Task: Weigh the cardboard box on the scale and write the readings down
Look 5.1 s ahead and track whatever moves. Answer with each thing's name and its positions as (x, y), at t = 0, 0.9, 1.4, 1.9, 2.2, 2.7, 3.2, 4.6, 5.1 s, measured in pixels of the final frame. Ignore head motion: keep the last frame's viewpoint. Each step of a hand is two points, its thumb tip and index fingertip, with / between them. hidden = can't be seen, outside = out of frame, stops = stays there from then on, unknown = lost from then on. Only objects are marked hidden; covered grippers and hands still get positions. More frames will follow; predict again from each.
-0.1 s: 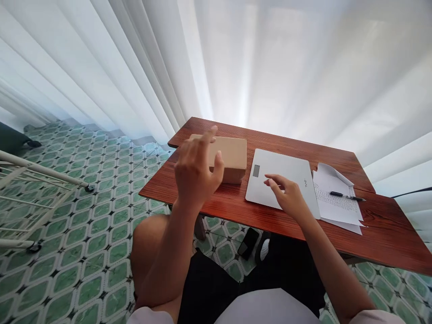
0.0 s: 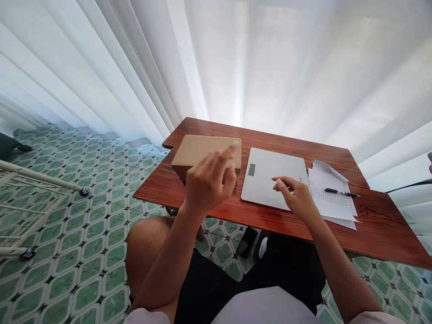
black pen: (341, 193) (341, 193) (339, 190) (381, 204) (379, 209) (382, 209) (382, 209) (383, 209) (386, 209)
left hand: (230, 166)/(239, 145) (331, 240)/(341, 232) (353, 225)/(345, 226) (348, 234)/(346, 228) stops
right hand: (278, 181)/(271, 182) (348, 192)/(346, 186) (343, 193)/(342, 194) (365, 198)/(365, 202) (363, 199)/(353, 202) (353, 198)/(357, 208) (353, 198)/(354, 208) (352, 199)/(356, 208) (359, 196)/(357, 206)

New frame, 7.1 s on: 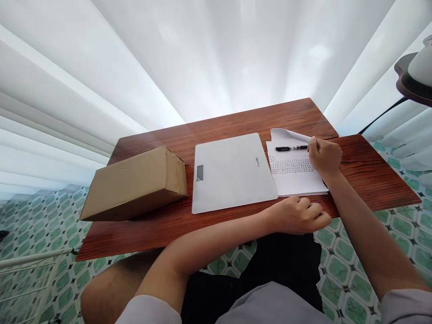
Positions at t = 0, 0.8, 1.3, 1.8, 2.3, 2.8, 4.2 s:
brown cardboard box: (136, 184) (136, 184) (136, 184) (136, 184) (145, 181) (150, 178) (160, 169)
left hand: (313, 216)/(311, 218) (153, 227)/(154, 237) (132, 228)/(132, 237) (94, 221)/(92, 219) (86, 205)/(75, 191) (96, 199)/(93, 192) (113, 206)/(104, 187)
right hand: (313, 140)/(310, 152) (325, 142)/(317, 147) unknown

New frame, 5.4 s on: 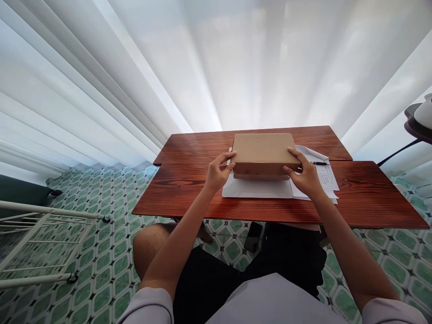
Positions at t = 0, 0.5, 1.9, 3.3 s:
left hand: (234, 163)/(236, 154) (235, 167)/(236, 157) (210, 183)/(212, 180) (215, 183)/(218, 181)
right hand: (284, 167)/(288, 148) (283, 170)/(287, 151) (291, 192)/(293, 194) (289, 193)/(287, 198)

